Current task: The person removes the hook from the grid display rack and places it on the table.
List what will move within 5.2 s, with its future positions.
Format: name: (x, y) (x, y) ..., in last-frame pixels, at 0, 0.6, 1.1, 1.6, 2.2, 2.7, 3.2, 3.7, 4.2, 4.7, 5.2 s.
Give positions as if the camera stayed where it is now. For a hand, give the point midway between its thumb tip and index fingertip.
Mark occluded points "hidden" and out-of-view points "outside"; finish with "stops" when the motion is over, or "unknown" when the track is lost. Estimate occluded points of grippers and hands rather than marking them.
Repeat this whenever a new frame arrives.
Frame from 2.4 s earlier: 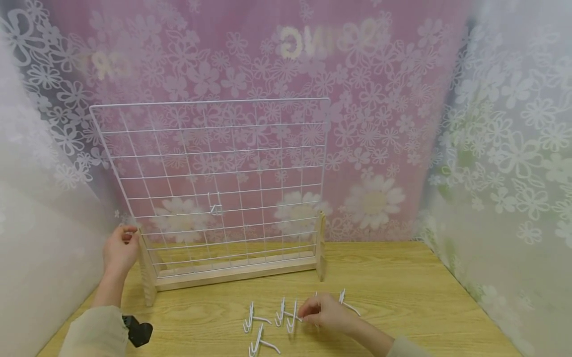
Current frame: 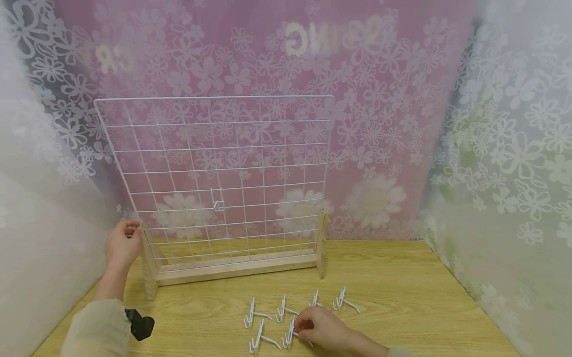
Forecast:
right hand: (302, 332) (304, 308) (297, 289) (289, 267) (272, 245) (261, 229) (248, 215) (237, 208) (226, 203) (224, 200) (221, 200)

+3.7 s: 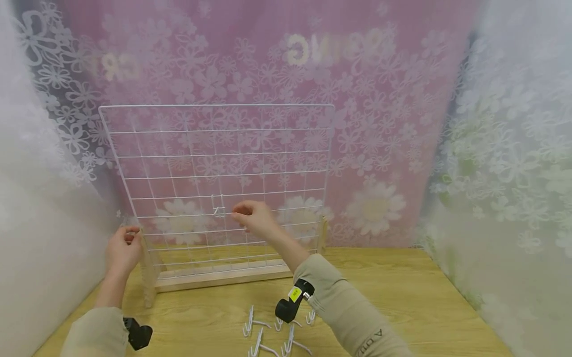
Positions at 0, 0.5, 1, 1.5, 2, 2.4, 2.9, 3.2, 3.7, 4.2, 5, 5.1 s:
white metal hook: (219, 207) (219, 207) (217, 208) (217, 207) (217, 207) (220, 205) (223, 202) (228, 202) (236, 213) (253, 229) (278, 243) (280, 244)
right hand: (237, 213) (227, 208) (224, 205) (221, 206) (220, 208) (224, 210) (226, 204) (233, 204) (242, 215) (260, 231) (286, 247) (288, 248)

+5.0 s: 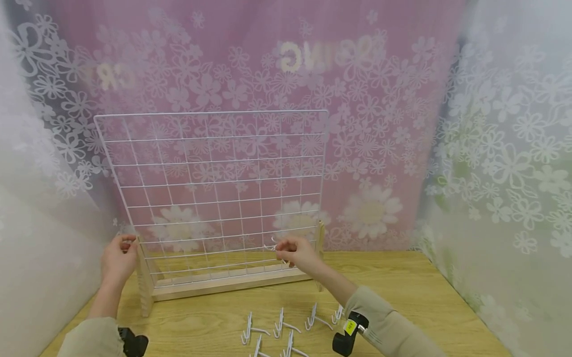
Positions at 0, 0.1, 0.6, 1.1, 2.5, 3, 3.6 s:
white metal hook: (274, 248) (276, 248) (285, 255) (294, 265) (316, 302) (320, 323) (321, 339)
right hand: (282, 251) (284, 252) (295, 260) (304, 269) (327, 304) (333, 323) (333, 336)

